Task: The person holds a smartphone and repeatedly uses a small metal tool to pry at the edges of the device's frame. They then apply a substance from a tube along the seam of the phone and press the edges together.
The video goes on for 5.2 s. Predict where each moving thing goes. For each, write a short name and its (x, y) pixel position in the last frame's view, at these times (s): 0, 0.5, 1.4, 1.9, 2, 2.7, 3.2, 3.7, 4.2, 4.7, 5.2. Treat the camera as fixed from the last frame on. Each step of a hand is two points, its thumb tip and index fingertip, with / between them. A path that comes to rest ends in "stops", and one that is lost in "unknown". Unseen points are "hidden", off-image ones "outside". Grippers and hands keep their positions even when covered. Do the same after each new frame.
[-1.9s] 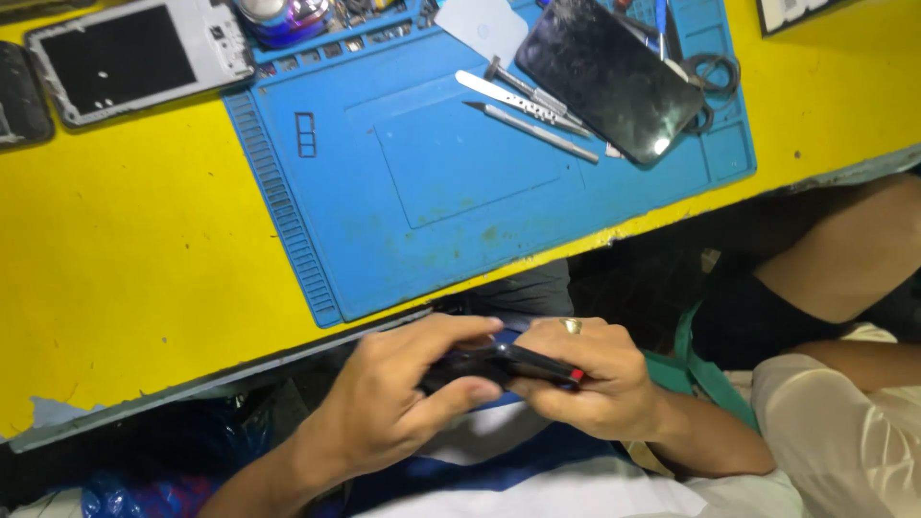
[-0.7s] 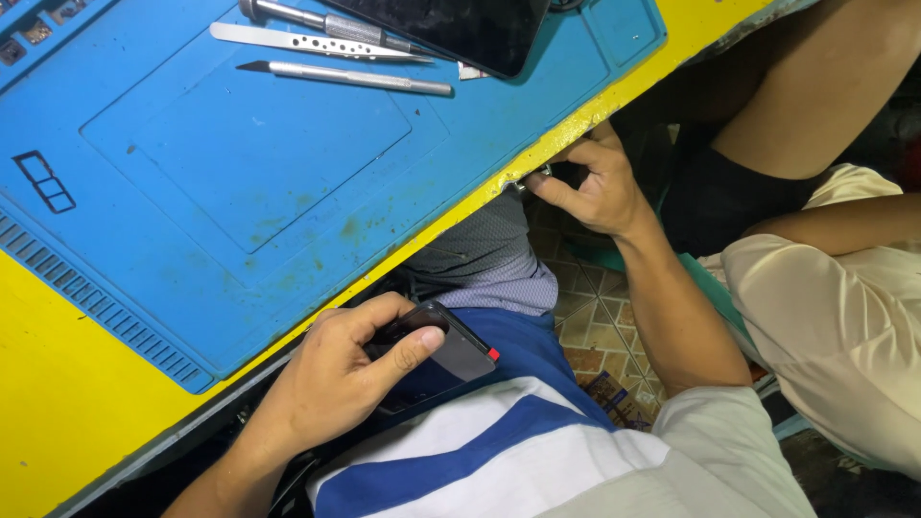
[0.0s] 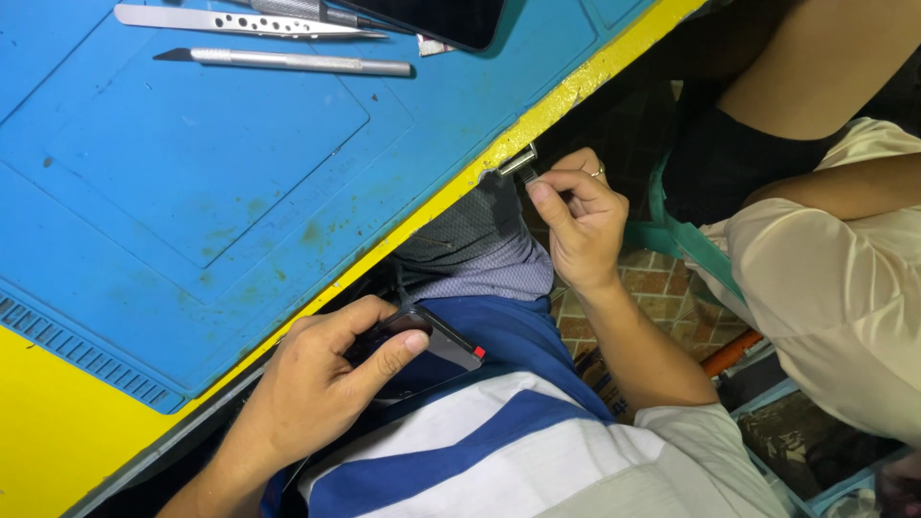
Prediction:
black smartphone: (413, 354) (419, 358) (386, 413) (380, 423) (380, 426) (290, 508) (222, 457) (186, 416) (168, 370) (137, 371) (168, 394)
cracked black phone screen: (439, 17) (439, 17) (439, 17) (439, 17) (439, 17) (439, 17) outside outside outside stops
Dorco razor blade: hidden hidden hidden hidden hidden hidden hidden outside outside (331, 1) (276, 344)
small red pull tab: (479, 351) (481, 371) (442, 437) (435, 451) (433, 455) outside (212, 423) (142, 353) (169, 280) (221, 305) (265, 386)
left hand: (420, 338)/(407, 345) (422, 346)/(414, 345) (422, 415)/(361, 415) (404, 412)/(356, 419) (403, 411)/(349, 421) (316, 421)/(310, 473) (153, 432)/(223, 404) (110, 388)/(162, 368) (135, 330)/(155, 291) (167, 350)/(173, 330) (219, 410)/(200, 398)
right hand: (531, 184)/(534, 186) (524, 164)/(520, 170) (435, 395)/(439, 395) (429, 398)/(427, 397) (429, 398)/(425, 395) (309, 472)/(302, 400) (389, 65)/outside outside outside outside (281, 343)/(276, 313)

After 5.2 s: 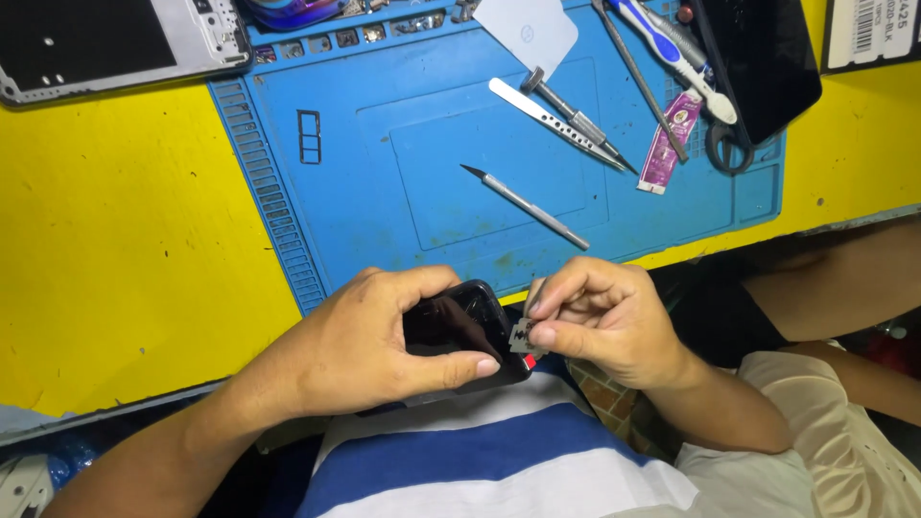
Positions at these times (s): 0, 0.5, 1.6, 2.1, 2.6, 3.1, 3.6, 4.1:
black smartphone: (446, 338) (447, 345) (450, 354) (453, 351) (433, 374) (423, 391) (469, 408) (470, 416)
Dorco razor blade: (525, 335) (520, 349) (520, 371) (526, 374) (543, 265) (560, 165) stops
small red pull tab: (530, 361) (527, 370) (530, 381) (531, 377) (576, 267) hidden hidden hidden
left hand: (493, 364)/(461, 350) (491, 373)/(468, 355) (491, 381)/(470, 360) (496, 377)/(481, 357) (471, 347)/(489, 331) (420, 302)/(444, 319) (483, 326)/(490, 335) (492, 356)/(514, 337)
right hand: (535, 336)/(542, 316) (532, 350)/(536, 328) (532, 368)/(533, 349) (538, 368)/(537, 351) (587, 261)/(596, 247) (552, 292)/(555, 286) (538, 406)/(522, 380) (526, 388)/(540, 358)

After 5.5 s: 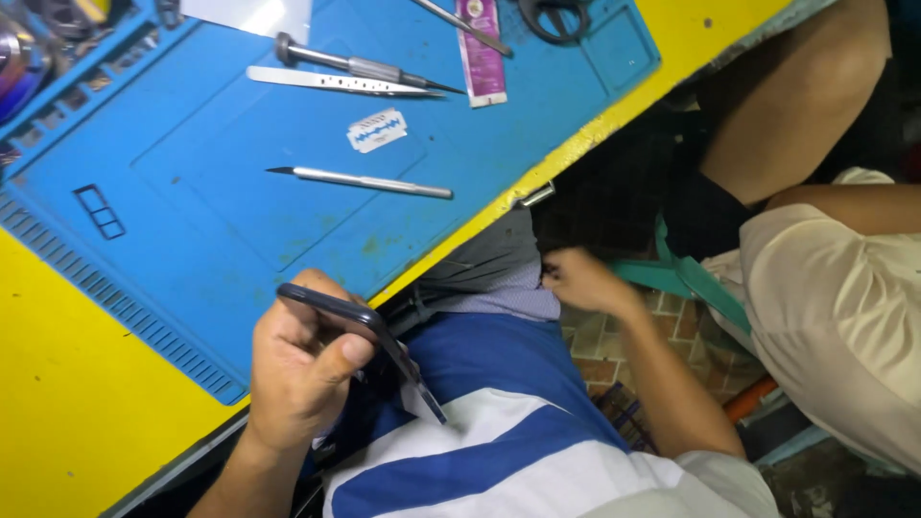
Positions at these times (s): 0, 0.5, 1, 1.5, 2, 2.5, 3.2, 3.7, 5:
black smartphone: (371, 345) (381, 340) (402, 327) (411, 326) (418, 329) (422, 343) (393, 347) (392, 347) (368, 407)
left hand: (362, 342)/(356, 322) (365, 329)/(355, 312) (389, 307)/(379, 298) (401, 307)/(386, 296) (410, 302)/(399, 289) (451, 307)/(430, 295) (427, 325)/(412, 314) (431, 333)/(408, 323) (356, 393)/(374, 354)
right hand: (539, 282)/(530, 282) (531, 202)/(522, 165) (539, 187)/(547, 180) (545, 206)/(545, 206) (544, 210)/(542, 212) (535, 260)/(533, 266) (450, 340)/(456, 331) (443, 342)/(452, 331) (380, 381)/(381, 372)

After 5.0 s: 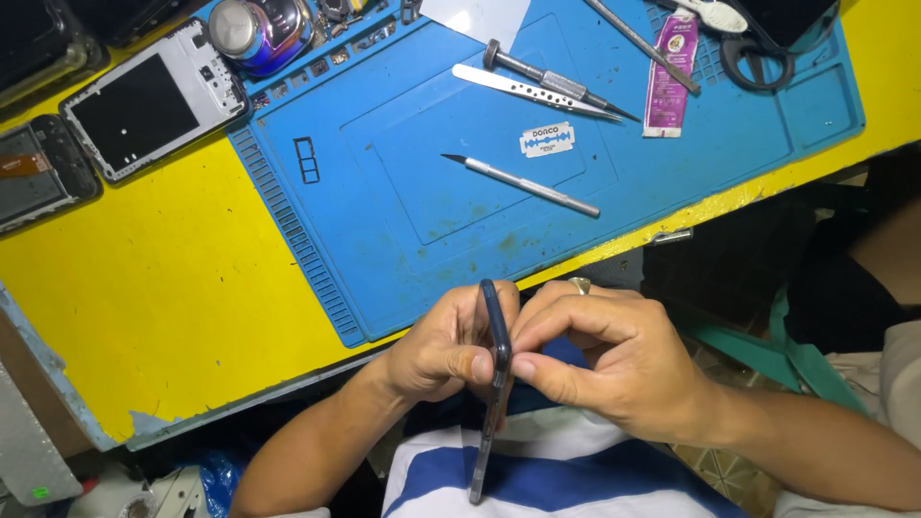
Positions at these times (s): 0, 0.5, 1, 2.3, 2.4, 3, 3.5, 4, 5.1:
black smartphone: (494, 386) (473, 390) (490, 362) (518, 368) (519, 368) (513, 369) (511, 397) (500, 405) (495, 402)
left hand: (490, 369)/(498, 341) (464, 409)/(481, 357) (518, 408)/(491, 372) (545, 413)/(524, 388) (545, 414)/(523, 388) (545, 414)/(524, 389) (535, 439)/(525, 403) (514, 457)/(491, 408) (521, 432)/(496, 412)
right hand: (513, 365)/(515, 358) (611, 348)/(619, 348) (664, 250)/(678, 209) (674, 265)/(674, 265) (675, 264)/(672, 264) (671, 250)/(657, 253) (598, 390)/(595, 392) (543, 436)/(551, 438) (550, 439)/(554, 436)

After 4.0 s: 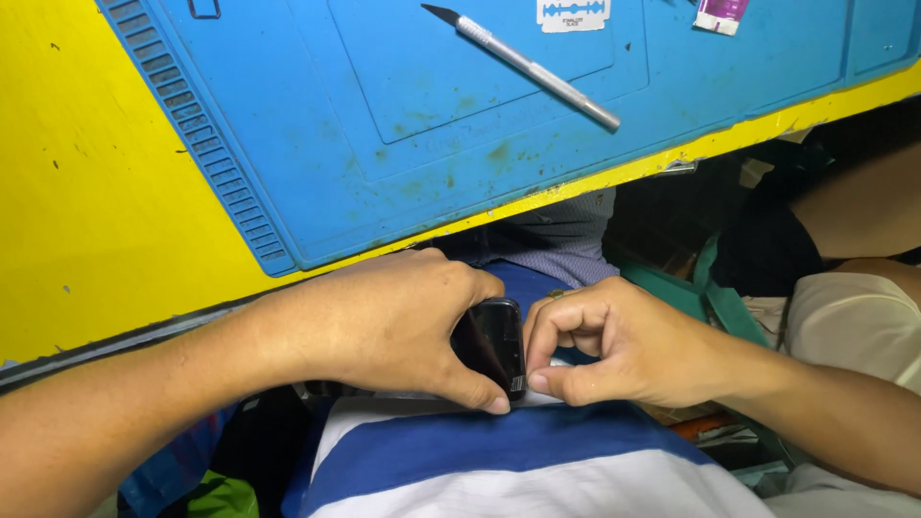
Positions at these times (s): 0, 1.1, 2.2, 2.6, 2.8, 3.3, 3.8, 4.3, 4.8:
black smartphone: (482, 350) (480, 348) (419, 493) (363, 492) (314, 446) (312, 320) (356, 161) (242, 20) (137, 130)
left hand: (500, 412)/(469, 352) (515, 386)/(478, 358) (437, 413)/(467, 402) (331, 465)/(392, 413) (206, 337)/(305, 344) (196, 238)/(286, 259) (151, 59)/(249, 58) outside outside
right hand: (531, 386)/(541, 388) (538, 389)/(543, 385) (475, 447)/(484, 404) (516, 349)/(551, 341) (517, 382)/(491, 347) (546, 249)/(548, 204) (648, 219)/(647, 203) (421, 430)/(415, 420) (363, 399)/(404, 413)

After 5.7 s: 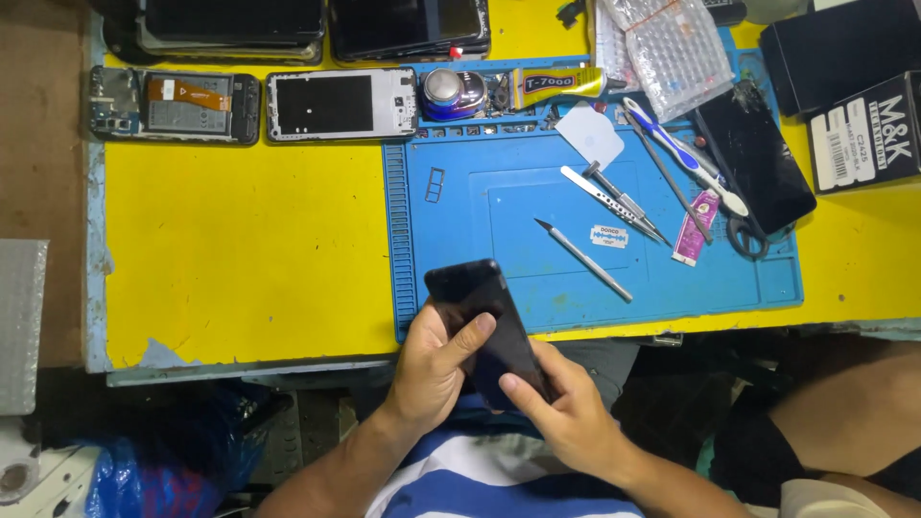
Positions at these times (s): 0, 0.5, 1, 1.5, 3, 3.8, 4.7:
black smartphone: (486, 334) (502, 340) (568, 390) (586, 389) (585, 386) (583, 395) (564, 418)
left hand: (490, 317)/(497, 286) (471, 319)/(490, 311) (544, 391)/(548, 369) (580, 375)/(566, 383) (591, 377)/(570, 385) (587, 386)/(572, 387) (587, 413)/(563, 414)
right hand: (507, 381)/(498, 348) (519, 396)/(529, 353) (565, 396)/(580, 368) (598, 430)/(612, 386) (666, 345)/(678, 315) (679, 351)/(678, 350) (648, 398)/(641, 406)

